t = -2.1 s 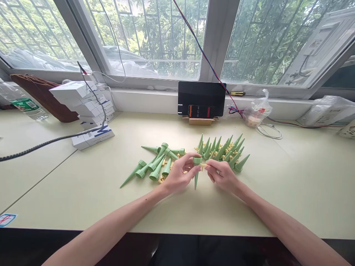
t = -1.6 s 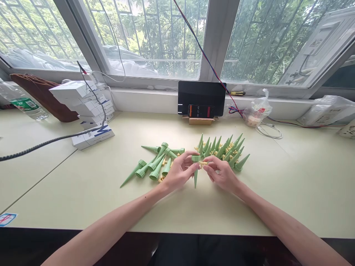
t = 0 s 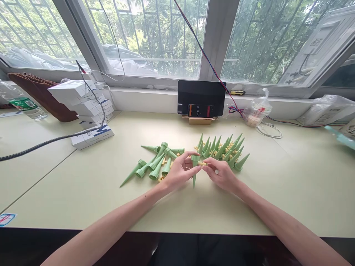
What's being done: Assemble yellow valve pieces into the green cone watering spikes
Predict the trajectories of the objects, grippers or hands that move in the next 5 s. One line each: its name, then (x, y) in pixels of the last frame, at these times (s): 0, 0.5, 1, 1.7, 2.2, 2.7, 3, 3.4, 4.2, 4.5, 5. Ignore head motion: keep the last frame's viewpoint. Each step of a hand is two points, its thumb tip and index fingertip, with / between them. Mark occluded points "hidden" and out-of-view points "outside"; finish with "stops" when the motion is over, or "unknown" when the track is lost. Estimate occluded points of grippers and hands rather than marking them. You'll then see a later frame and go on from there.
left hand: (203, 167)/(201, 156) (203, 169)/(202, 157) (201, 169)/(202, 159) (204, 168)/(202, 158) (202, 170)/(202, 158) (201, 170)/(202, 159) (203, 168)/(201, 158) (203, 170)/(202, 159) (200, 171)/(203, 160) (202, 170)/(202, 159) (197, 161)/(200, 153)
right hand: (204, 167)/(203, 168) (205, 166)/(211, 174) (205, 164)/(212, 175) (204, 166)/(209, 173) (205, 165)/(212, 175) (204, 163)/(212, 175) (203, 164)/(207, 173) (204, 165)/(211, 175) (204, 163)/(212, 175) (203, 162)/(211, 174) (207, 157)/(214, 172)

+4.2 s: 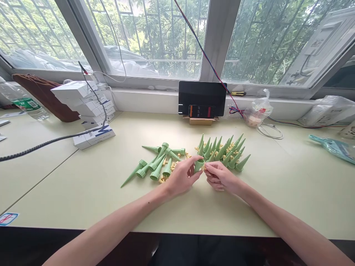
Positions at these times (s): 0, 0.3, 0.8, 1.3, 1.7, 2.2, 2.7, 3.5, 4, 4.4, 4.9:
green cone watering spike: (197, 167) (197, 167) (201, 168) (202, 169) (195, 160) (199, 159) (203, 155) stops
small yellow valve piece: (204, 168) (203, 168) (206, 162) (207, 164) (201, 159) hidden hidden hidden hidden hidden hidden
left hand: (201, 171)/(204, 161) (202, 171)/(203, 160) (198, 162)/(201, 154) (197, 169)/(203, 163) (197, 165)/(197, 166) (199, 165)/(195, 169) (198, 162)/(200, 164) (182, 152)/(185, 149) (183, 156)/(186, 153) (184, 156)/(187, 152) (183, 157)/(189, 153)
right hand: (205, 163)/(212, 175) (204, 162)/(212, 174) (208, 158)/(215, 173) (208, 158)/(217, 176) (203, 164)/(215, 179) (200, 174)/(210, 183) (200, 174)/(197, 177) (200, 172)/(195, 171) stops

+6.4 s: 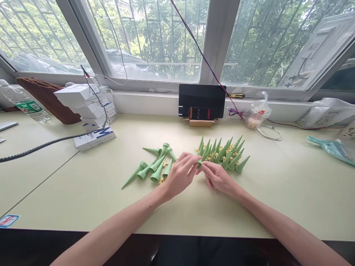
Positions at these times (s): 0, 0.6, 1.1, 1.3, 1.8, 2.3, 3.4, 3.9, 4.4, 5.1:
green cone watering spike: (199, 163) (199, 161) (198, 168) (199, 169) (199, 166) (199, 166) (197, 172) (197, 175) (196, 177) (196, 179)
left hand: (196, 164)/(204, 160) (196, 164)/(198, 158) (198, 161)/(198, 165) (197, 160)/(197, 167) (193, 154)/(197, 160) (193, 155)/(197, 161) (195, 159)/(193, 166) (189, 172)/(191, 172) (188, 174)/(187, 177) (194, 164)/(193, 166)
right hand: (202, 166)/(197, 173) (201, 169)/(199, 167) (198, 176)/(198, 170) (198, 177)/(199, 169) (198, 177)/(197, 169) (199, 174)/(197, 170) (197, 181)/(206, 182) (198, 175)/(210, 181) (197, 176)/(205, 184) (201, 170)/(206, 179)

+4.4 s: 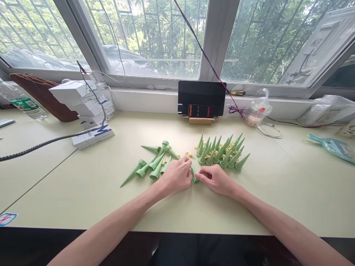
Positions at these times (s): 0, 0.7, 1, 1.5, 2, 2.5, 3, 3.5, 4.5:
small yellow valve piece: hidden hidden (197, 163) (200, 165) (200, 166) (199, 163) (194, 156) (194, 156) (199, 161)
left hand: (187, 172)/(187, 175) (193, 162)/(192, 164) (197, 164)/(197, 166) (200, 168)/(201, 167) (200, 169)/(203, 167) (198, 165)/(200, 166) (197, 159)/(196, 157) stops
right hand: (196, 174)/(204, 182) (200, 168)/(205, 177) (203, 164)/(201, 167) (203, 165)/(200, 168) (204, 163)/(204, 170) (205, 162)/(204, 166) (205, 164)/(209, 174) (206, 164)/(205, 172) (203, 165)/(202, 157)

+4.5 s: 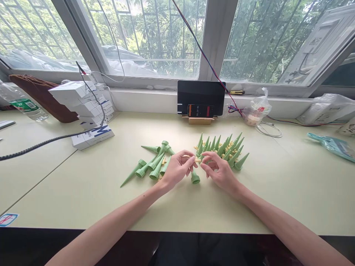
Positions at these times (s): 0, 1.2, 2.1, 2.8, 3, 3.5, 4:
green cone watering spike: (194, 176) (195, 175) (195, 167) (196, 158) stops
left hand: (198, 157)/(196, 159) (202, 170)/(197, 173) (201, 174)/(200, 170) (202, 167)/(196, 146) (202, 167)/(194, 145) (204, 168)/(201, 159) (205, 170)/(201, 162)
right hand: (202, 165)/(201, 156) (204, 164)/(203, 166) (208, 160)/(207, 164) (207, 162)/(206, 164) (206, 163)/(205, 164) stops

